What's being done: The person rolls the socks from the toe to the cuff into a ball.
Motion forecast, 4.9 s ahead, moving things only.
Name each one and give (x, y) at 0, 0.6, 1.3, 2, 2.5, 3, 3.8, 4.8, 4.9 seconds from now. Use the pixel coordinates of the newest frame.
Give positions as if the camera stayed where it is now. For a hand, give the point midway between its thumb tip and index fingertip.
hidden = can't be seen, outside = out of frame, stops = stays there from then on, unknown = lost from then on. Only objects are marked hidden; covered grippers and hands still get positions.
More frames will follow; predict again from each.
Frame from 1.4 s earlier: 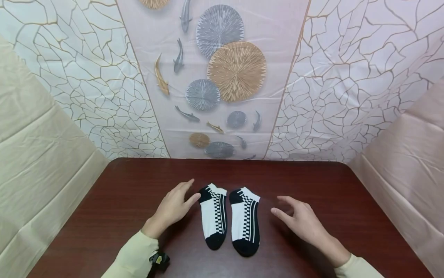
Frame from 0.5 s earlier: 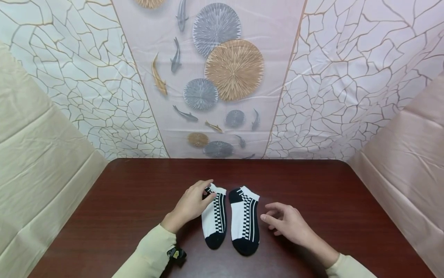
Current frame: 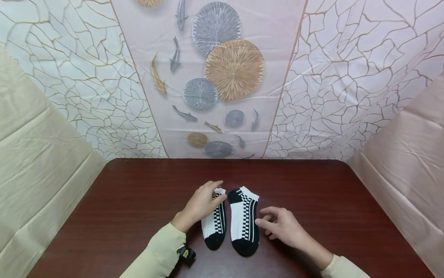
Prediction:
left hand: (229, 187) (238, 189) (243, 195) (244, 193) (244, 193) (244, 193) (244, 192) (241, 183) (240, 182)
right hand: (261, 215) (258, 218) (256, 226) (258, 229) (258, 228) (258, 229) (257, 230) (253, 220) (252, 219)

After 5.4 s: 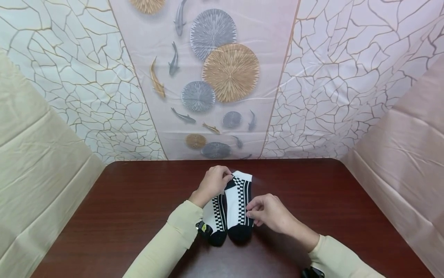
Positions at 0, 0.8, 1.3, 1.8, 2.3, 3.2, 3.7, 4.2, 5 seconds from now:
black and white checkered ankle sock: (239, 205) (227, 205) (220, 208) (214, 208) (212, 209) (214, 213) stops
left hand: (236, 176) (224, 176) (217, 176) (210, 176) (208, 178) (213, 183) (211, 188) (212, 189) (215, 186)
right hand: (251, 212) (241, 211) (235, 212) (229, 214) (228, 214) (228, 220) (231, 223) stops

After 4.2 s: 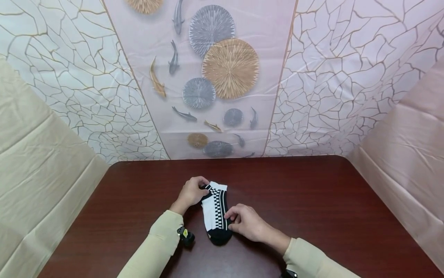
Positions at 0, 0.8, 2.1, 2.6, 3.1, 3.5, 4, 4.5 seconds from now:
left hand: (213, 187) (217, 184) (218, 220) (218, 231) (220, 237) stops
right hand: (231, 221) (232, 220) (227, 230) (228, 235) (229, 239) stops

